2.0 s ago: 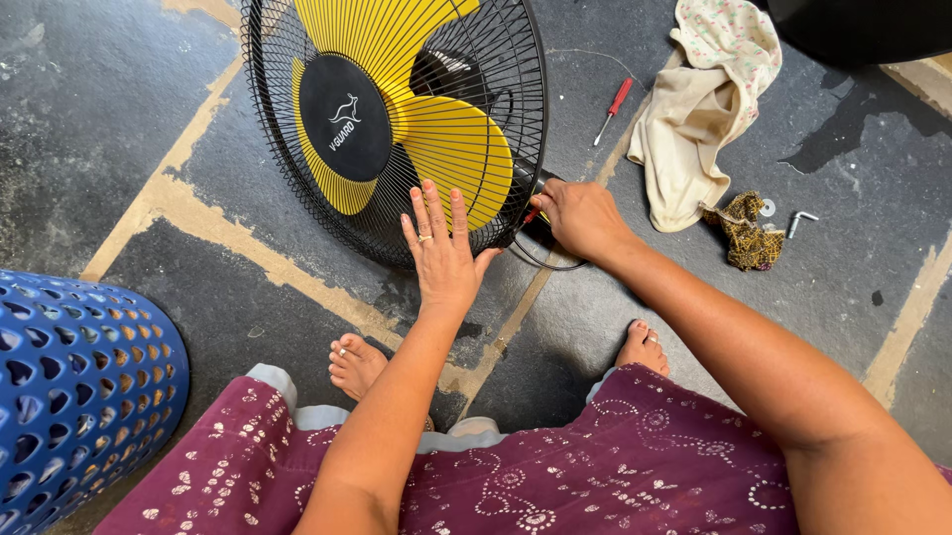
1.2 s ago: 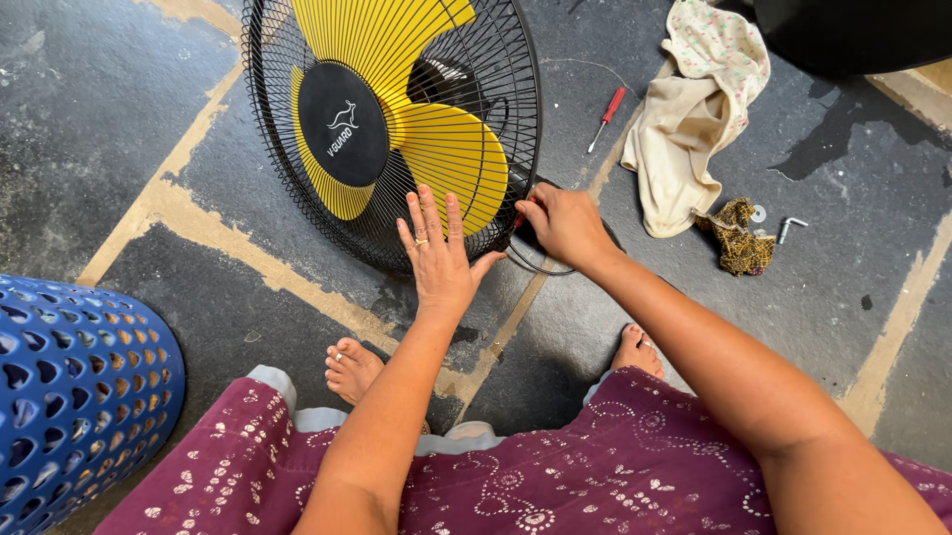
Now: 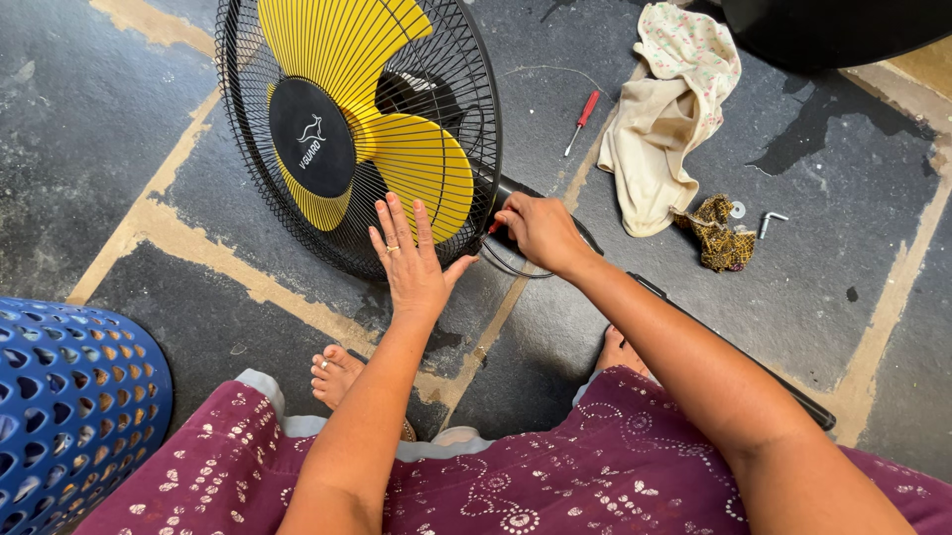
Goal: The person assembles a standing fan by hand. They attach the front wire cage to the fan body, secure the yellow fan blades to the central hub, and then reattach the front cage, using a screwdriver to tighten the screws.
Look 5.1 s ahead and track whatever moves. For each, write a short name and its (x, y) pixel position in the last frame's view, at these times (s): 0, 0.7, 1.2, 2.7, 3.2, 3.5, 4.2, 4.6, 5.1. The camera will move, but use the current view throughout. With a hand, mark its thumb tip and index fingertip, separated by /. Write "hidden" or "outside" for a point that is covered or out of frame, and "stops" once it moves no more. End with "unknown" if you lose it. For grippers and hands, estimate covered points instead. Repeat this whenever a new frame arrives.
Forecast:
left hand: (475, 260)/(414, 201) (483, 259)/(411, 198) (481, 257)/(412, 198) (506, 217)/(501, 204) (504, 223)/(507, 202) (497, 216)/(493, 207) (501, 214)/(498, 201) (502, 226)/(495, 214) (493, 218)/(485, 217)
right hand: (499, 212)/(505, 217) (508, 219)/(507, 216) (505, 213)/(501, 218) (494, 221)/(491, 221) (493, 222)/(488, 228) (490, 221)/(485, 226) (488, 227)/(491, 222) (491, 234)/(488, 228) (486, 227)/(486, 219)

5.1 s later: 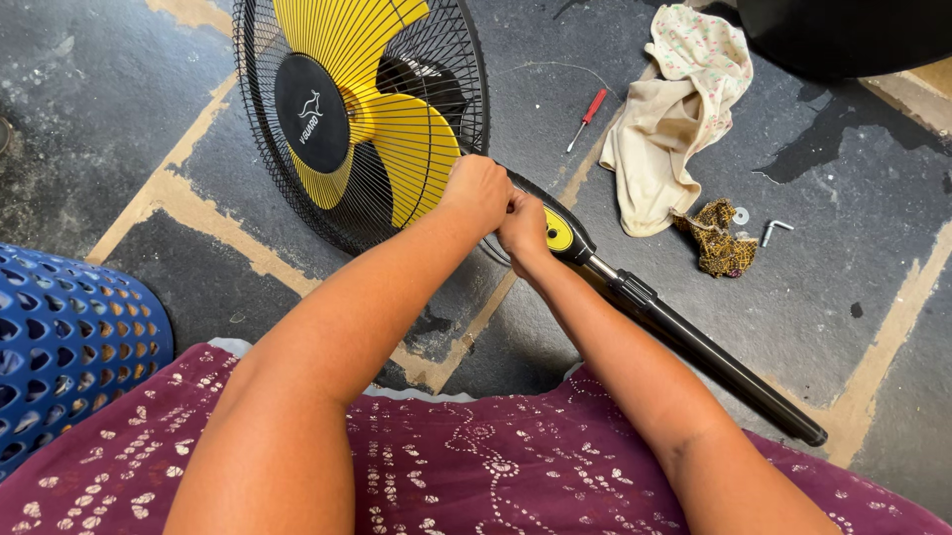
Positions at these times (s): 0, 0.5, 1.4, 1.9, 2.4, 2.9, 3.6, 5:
left hand: (490, 204)/(483, 203) (507, 191)/(508, 181) (484, 210)/(488, 201) (416, 160)/(403, 142) (349, 145)/(307, 119) (347, 142)/(310, 119) (393, 127)/(361, 99) (495, 200)/(505, 179)
right hand: (483, 213)/(484, 205) (496, 196)/(505, 195) (483, 206)/(486, 211) (476, 213)/(479, 214) (480, 211)/(483, 211) (493, 190)/(491, 191) (480, 189)/(492, 193) (509, 214)/(517, 207)

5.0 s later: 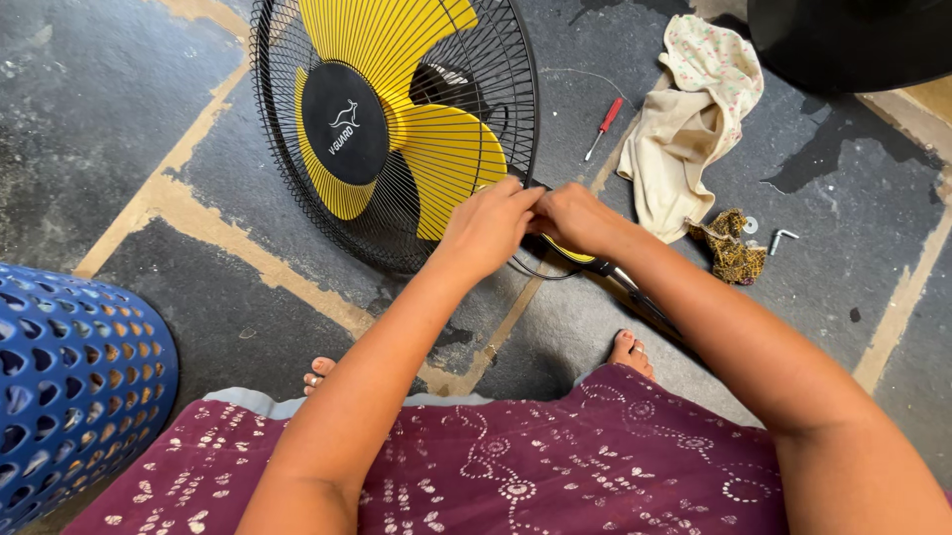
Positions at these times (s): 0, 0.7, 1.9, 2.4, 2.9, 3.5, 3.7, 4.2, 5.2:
left hand: (528, 215)/(538, 193) (526, 214)/(524, 204) (517, 233)/(526, 201) (522, 213)/(518, 199) (521, 229)/(532, 199) (523, 217)/(534, 186) (509, 229)/(513, 202) (529, 213)/(531, 198) (543, 198)/(530, 197)
right hand: (533, 227)/(540, 219) (516, 225)/(511, 222) (507, 236)/(509, 233) (503, 230)/(504, 230) (503, 235)/(506, 230) (503, 227)/(503, 225) (502, 232)/(503, 228) (507, 223)/(513, 216) (546, 264)/(552, 197)

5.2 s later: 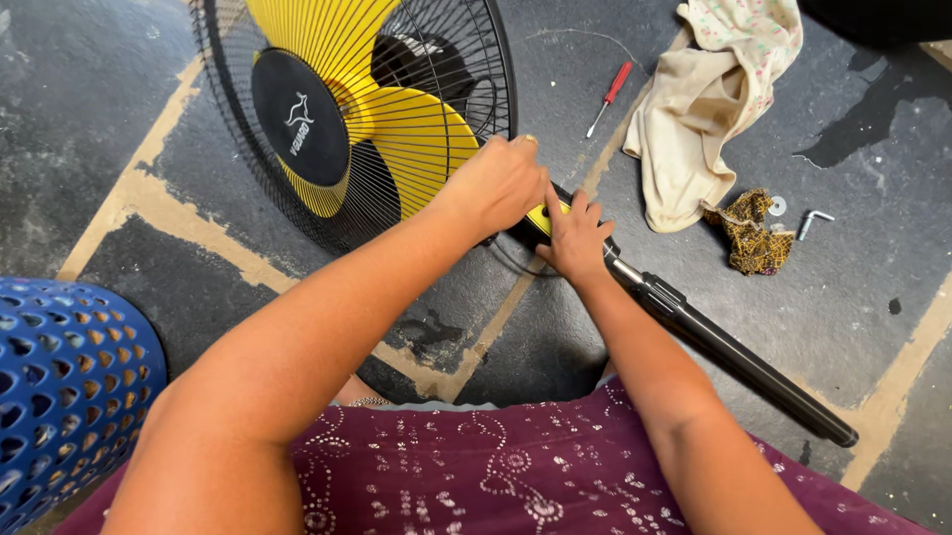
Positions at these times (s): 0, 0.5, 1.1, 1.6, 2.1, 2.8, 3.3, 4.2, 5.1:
black standing fan with yellow blades: (354, 110) (352, 116) (367, 112) (367, 105) (395, 51) (409, 26) (404, 37) (408, 44) (414, 35)
small red-handled screwdriver: hidden hidden (523, 186) (521, 180) (575, 110) (599, 95) (602, 103) (601, 122) (604, 111)
left hand: (532, 191)/(518, 189) (537, 192)/(518, 186) (266, 151)/(280, 177) (299, 209)/(343, 214) (294, 142)/(336, 170) (313, 108)/(298, 176) (308, 115)/(309, 145) (317, 135)/(298, 169) (326, 128)/(284, 177)
right hand: (542, 252)/(546, 182) (531, 260)/(544, 174) (501, 190)/(510, 193) (499, 184)/(501, 171) (559, 103)/(558, 103) (581, 104)/(602, 93) (579, 125)/(621, 76) (587, 131)/(607, 107) (608, 107)/(622, 82)

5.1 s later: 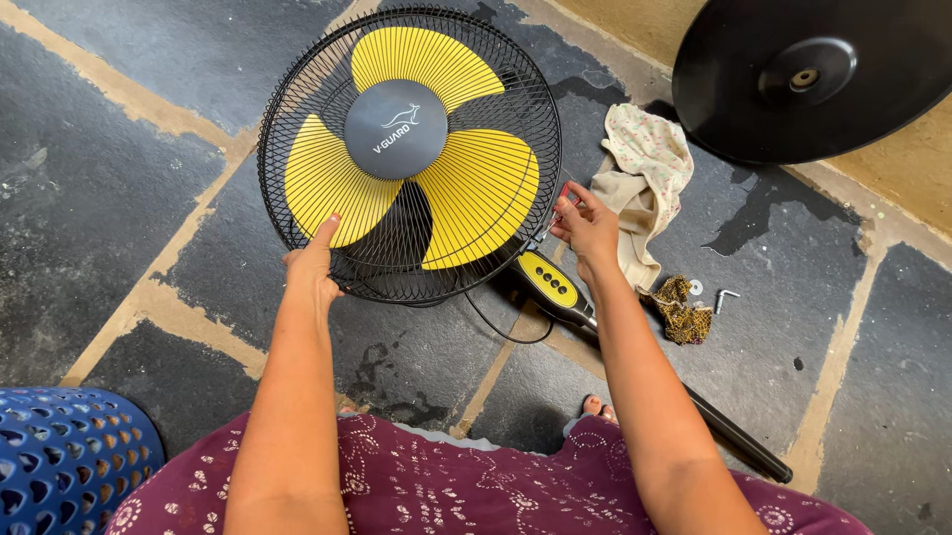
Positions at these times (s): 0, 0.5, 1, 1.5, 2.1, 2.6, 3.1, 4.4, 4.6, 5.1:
small red-handled screwdriver: (558, 205) (563, 208) (559, 207) (564, 202) (563, 198) (565, 183) (563, 182) (592, 187) (590, 196) (580, 208)
left hand: (338, 219)/(290, 262) (334, 220)/(291, 263) (338, 219)/(291, 263) (344, 207)/(289, 255) (343, 203)/(290, 255) (362, 197)/(300, 245) (347, 263)/(352, 264) (361, 215)/(275, 206) (358, 215)/(272, 211) (355, 215)/(269, 212)
right hand: (561, 201)/(568, 185) (565, 203)/(570, 201) (556, 205)/(571, 194) (565, 201)/(579, 192) (562, 197)/(564, 198) (565, 192)/(564, 183) (562, 185)/(563, 179) (590, 193)/(585, 190) (586, 198)/(584, 200) (574, 211)/(590, 192)

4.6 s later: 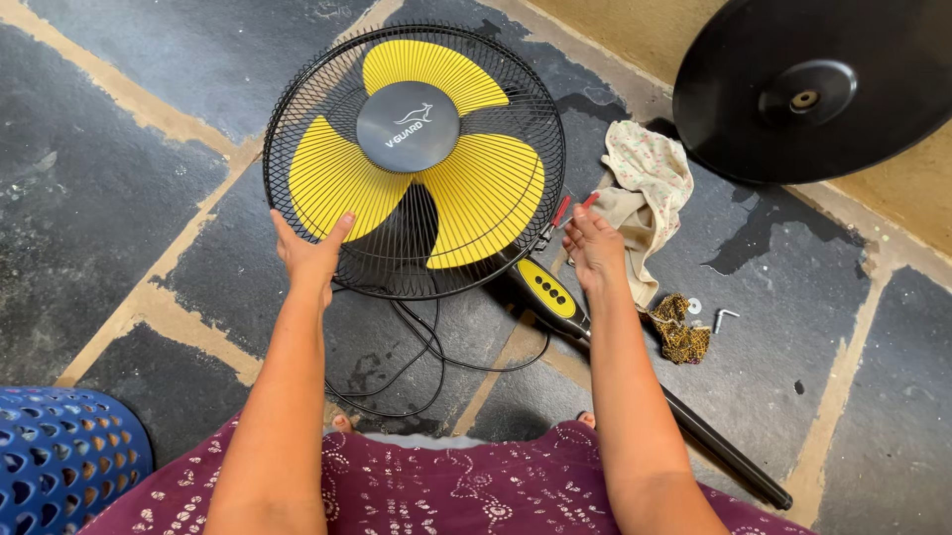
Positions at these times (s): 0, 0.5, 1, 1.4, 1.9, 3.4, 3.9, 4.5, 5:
left hand: (352, 221)/(270, 215) (348, 220)/(267, 216) (348, 221)/(269, 217) (350, 220)/(270, 216) (349, 221)/(269, 217) (347, 223)/(267, 218) (342, 224)/(262, 219) (302, 206)/(279, 224) (293, 203)/(274, 217)
right hand: (578, 209)/(576, 211) (565, 221)/(582, 203) (564, 219)/(581, 196) (561, 218)/(574, 194) (569, 208)/(573, 209) (561, 209)/(558, 209) (557, 217)/(553, 204) (562, 197)/(577, 198) (558, 196)/(580, 195)

